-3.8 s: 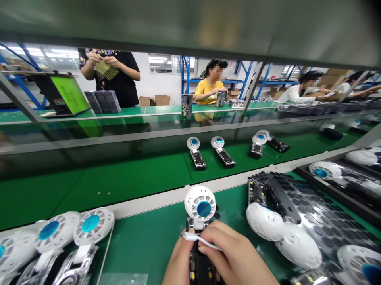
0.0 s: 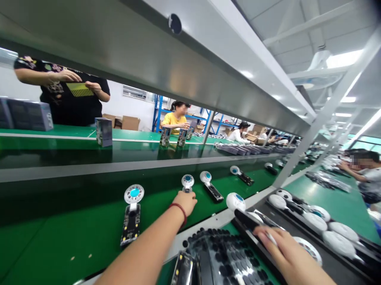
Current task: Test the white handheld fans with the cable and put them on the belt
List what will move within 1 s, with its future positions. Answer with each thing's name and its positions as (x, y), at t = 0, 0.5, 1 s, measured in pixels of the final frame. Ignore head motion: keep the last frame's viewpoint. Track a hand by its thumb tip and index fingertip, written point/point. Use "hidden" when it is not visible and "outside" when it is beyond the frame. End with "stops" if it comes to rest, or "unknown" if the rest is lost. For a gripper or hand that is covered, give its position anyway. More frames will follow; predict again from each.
white handheld fan: (247, 219) outside outside
left hand: (199, 198)/(198, 197) outside outside

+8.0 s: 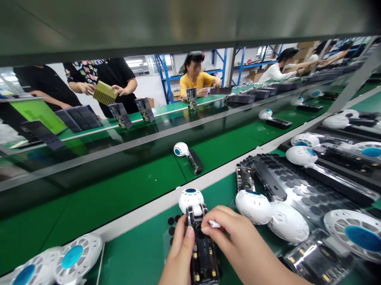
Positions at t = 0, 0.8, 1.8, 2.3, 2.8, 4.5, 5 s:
white charging cable: (214, 225) (212, 231) (209, 241) (209, 244) (210, 223) hidden (250, 240)
white handheld fan: (198, 235) (198, 235) hidden hidden (192, 220) (188, 160) (188, 160)
white handheld fan: outside outside outside outside outside (108, 172) (216, 235)
right hand: (208, 226)/(203, 234) (208, 229)/(203, 238) (212, 236)/(208, 250) (212, 243)/(209, 256) (219, 221)/(218, 237) unknown

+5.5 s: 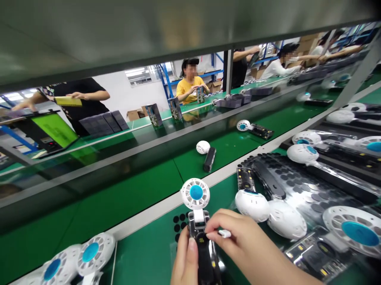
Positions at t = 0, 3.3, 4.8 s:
white charging cable: (224, 234) (233, 224) hidden
white handheld fan: (200, 230) (103, 193) (180, 165)
white handheld fan: (250, 195) (250, 195) (174, 229)
left hand: (192, 233)/(194, 225) (109, 194)/(126, 193) (152, 186)/(178, 196)
right hand: (215, 234)/(208, 242) (223, 229)/(226, 250) unknown

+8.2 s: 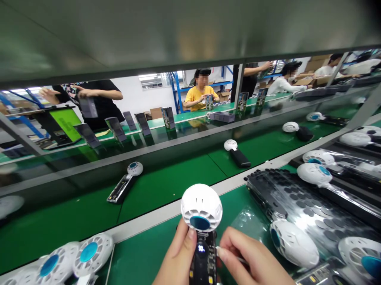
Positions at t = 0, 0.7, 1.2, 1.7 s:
white charging cable: (226, 254) (220, 246) (229, 238) (241, 229)
white handheld fan: (202, 234) (162, 180) (195, 171) (195, 171)
white handheld fan: (126, 181) (126, 181) (145, 165) (158, 173)
left hand: (197, 224)/(196, 210) (159, 171)/(159, 167) (161, 165)/(158, 162) (172, 181)/(173, 183)
right hand: (221, 247)/(229, 264) (220, 245)/(211, 243) unknown

